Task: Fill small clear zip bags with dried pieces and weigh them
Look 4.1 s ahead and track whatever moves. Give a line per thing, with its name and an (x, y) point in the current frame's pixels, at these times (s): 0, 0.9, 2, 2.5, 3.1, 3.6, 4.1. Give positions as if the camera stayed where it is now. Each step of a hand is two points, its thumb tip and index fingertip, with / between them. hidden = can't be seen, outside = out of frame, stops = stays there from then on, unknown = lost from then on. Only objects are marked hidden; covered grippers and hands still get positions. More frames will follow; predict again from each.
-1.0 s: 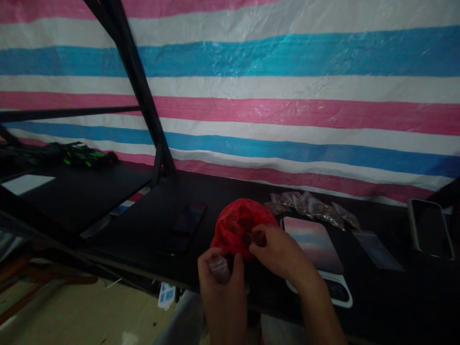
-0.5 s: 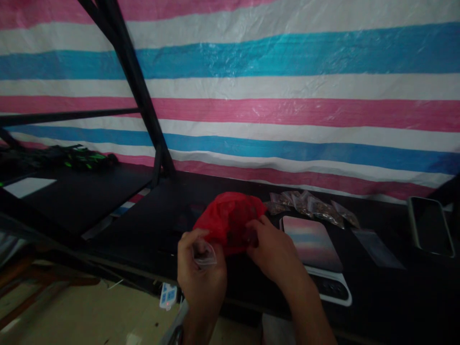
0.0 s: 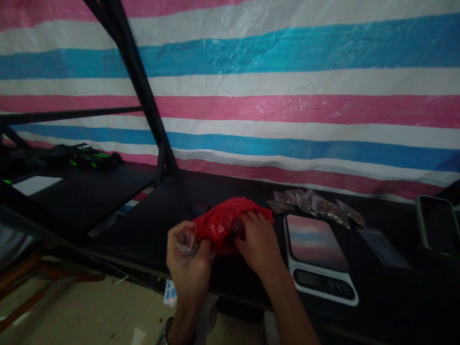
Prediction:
red plastic bag: (229, 221) (216, 219) (225, 219) (227, 222) (229, 224) (229, 228) (234, 232)
small clear zip bag: (187, 247) (179, 252) (188, 238) (196, 241) (197, 245) (192, 242) (197, 242)
small clear scoop cup: (237, 227) (231, 230) (239, 228) (242, 234) (243, 238) (246, 242) (253, 235)
left hand: (206, 237)/(194, 227) (197, 232)/(187, 233) (212, 228)/(194, 217) (218, 230)/(205, 218) (220, 238)/(208, 224) (219, 234)/(209, 221) (216, 240)/(209, 226)
right hand: (242, 235)/(237, 220) (234, 240)/(228, 221) (240, 234)/(243, 220) (244, 243)/(240, 227) (248, 249)/(241, 235) (240, 254)/(237, 251) (248, 242)/(244, 237)

